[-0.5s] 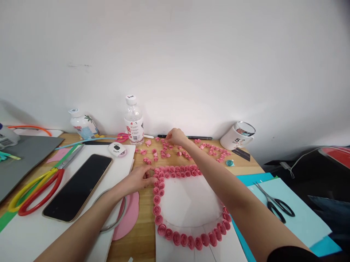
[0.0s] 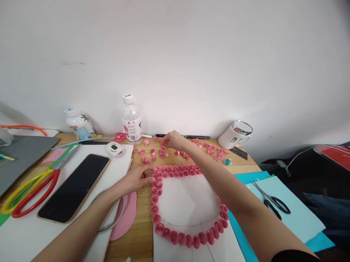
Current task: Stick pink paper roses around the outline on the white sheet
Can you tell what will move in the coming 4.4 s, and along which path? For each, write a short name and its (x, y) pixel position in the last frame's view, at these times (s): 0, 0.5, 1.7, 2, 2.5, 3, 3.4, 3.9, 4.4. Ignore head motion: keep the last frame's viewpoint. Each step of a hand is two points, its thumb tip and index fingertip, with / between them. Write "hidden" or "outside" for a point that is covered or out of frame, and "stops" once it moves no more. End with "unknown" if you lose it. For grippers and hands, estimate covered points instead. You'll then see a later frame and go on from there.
pink paper rose: hidden (163, 146) (160, 203) (161, 202) (163, 199) stops
pink paper rose: hidden hidden hidden hidden hidden hidden (183, 147) (176, 157) (166, 213)
right hand: (170, 144)/(164, 146) (166, 147)/(162, 148) (169, 203)/(163, 212) (171, 206)/(165, 214) (173, 171)/(169, 173) (191, 146)/(185, 147) (186, 152)/(182, 151) (176, 158)/(174, 157) (170, 212)/(168, 219)

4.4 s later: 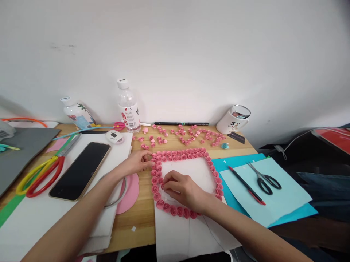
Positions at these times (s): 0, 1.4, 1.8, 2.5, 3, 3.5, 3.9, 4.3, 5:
pink paper rose: (163, 186) (161, 188) (157, 182) stops
pink paper rose: hidden hidden hidden hidden hidden hidden hidden (203, 128) (166, 183)
left hand: (159, 164)/(155, 159) (158, 163)/(154, 159) (159, 161)/(153, 159) (152, 150)/(149, 156) (153, 149)/(147, 157) (152, 149)/(148, 158) (153, 149)/(148, 157) (154, 150)/(148, 158) (157, 153)/(149, 160)
right hand: (168, 190)/(166, 195) (168, 196)/(167, 201) (185, 171)/(173, 170) (216, 164)/(207, 154) (230, 138)/(224, 133) (218, 138)/(211, 132) (216, 134)/(207, 128) (205, 129)/(201, 128) (165, 187)/(162, 187)

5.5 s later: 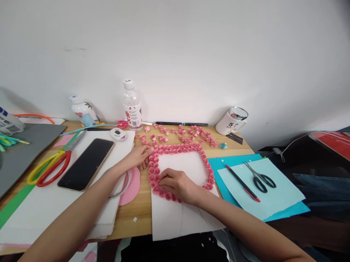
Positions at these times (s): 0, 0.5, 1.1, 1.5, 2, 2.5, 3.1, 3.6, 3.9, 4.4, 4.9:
white tape roll: (115, 182) (115, 182) (115, 182) (115, 182) (115, 182) (115, 182) (115, 182) (115, 182) (115, 182) (118, 183) (139, 167)
pink paper rose: hidden hidden hidden hidden (223, 144) (218, 142) (172, 181) (165, 189) stops
left hand: (155, 150)/(149, 156) (154, 150)/(150, 156) (156, 171)/(151, 173) (161, 185)/(155, 192) (160, 184)/(155, 190) (162, 172)/(162, 174) (156, 173)/(155, 163) (158, 185)/(158, 175) (159, 188)/(161, 183) (135, 188)/(129, 187) (143, 178)/(137, 184)
right hand: (162, 185)/(161, 189) (166, 186)/(161, 187) (179, 186)/(168, 184) (190, 200)/(181, 199) (219, 162)/(211, 160) (216, 144)/(216, 143) (173, 184)/(172, 187) (168, 191)/(165, 192) (168, 190)/(164, 192) (169, 188)/(165, 190) (168, 220)/(163, 195)

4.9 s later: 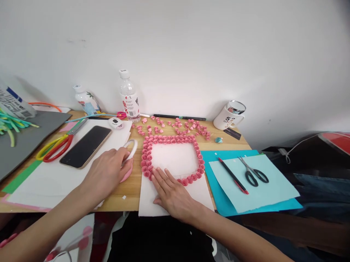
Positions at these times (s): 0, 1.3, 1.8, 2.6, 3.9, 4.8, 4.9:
white tape roll: (129, 151) (192, 155) (200, 159) (200, 164) (255, 144) (240, 161) (240, 161)
strip of white tape: hidden hidden hidden (186, 162) hidden (175, 150) (175, 152)
left hand: (130, 159)/(124, 164) (189, 149)/(186, 139) (190, 151)/(192, 155) (187, 158)/(183, 167) unknown
right hand: (152, 201)/(150, 178) (198, 151)/(192, 144) (202, 152)/(198, 150) (216, 148)/(205, 149) (256, 147)/(253, 147) (200, 162)/(189, 152) (193, 165)/(181, 152)

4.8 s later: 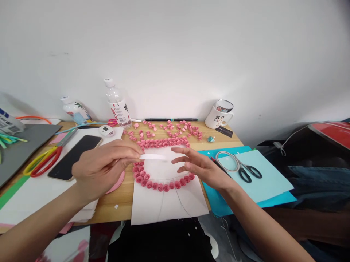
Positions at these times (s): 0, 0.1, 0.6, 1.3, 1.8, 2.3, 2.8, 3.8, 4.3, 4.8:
strip of white tape: (155, 157) (157, 158) (171, 169) (171, 175) (171, 177) (171, 167) (170, 167) (172, 163) (171, 165) (172, 175)
short scrap of white tape: hidden hidden hidden hidden hidden hidden hidden (204, 137) (193, 144) (187, 149)
left hand: (135, 155)/(142, 162) (134, 155)/(142, 164) (143, 171)/(152, 174) (156, 179)/(148, 186) (159, 179)/(150, 186) (150, 168)/(157, 173) (152, 172)/(155, 169) (159, 166)/(155, 171) (161, 167)/(158, 169) (158, 177)/(156, 182)
right hand: (185, 165)/(175, 156) (178, 170)/(167, 157) (191, 168)/(188, 170) (187, 167)/(185, 169) (183, 173)/(184, 172) (188, 165)/(190, 168) (192, 165)/(196, 170) (203, 159)/(207, 131) (185, 158)/(192, 137) (188, 171)/(185, 147)

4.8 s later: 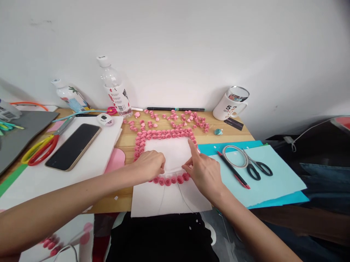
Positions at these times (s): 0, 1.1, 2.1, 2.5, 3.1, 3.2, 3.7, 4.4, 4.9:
strip of white tape: (173, 170) (178, 165) (178, 160) (174, 163) (174, 150) (164, 152) (169, 160) (165, 172) (163, 175)
short scrap of white tape: (191, 142) (205, 143) (213, 137) (276, 130) (211, 126) (270, 123) (200, 123) (181, 141) (176, 143)
left hand: (159, 171)/(156, 177) (165, 170)/(161, 172) (169, 163)/(161, 166) (161, 168)/(159, 169) (163, 160)/(155, 162) (161, 160)/(153, 162) (166, 163)/(159, 165) (159, 172)/(157, 174) (154, 174)/(153, 175)
right hand: (191, 165)/(189, 140) (193, 158)/(202, 138) (195, 159)/(214, 137) (219, 149)/(278, 123) (203, 144)/(232, 117) (234, 135)/(270, 114) (179, 154)/(210, 116) (176, 170)/(182, 138) (173, 170)/(176, 139)

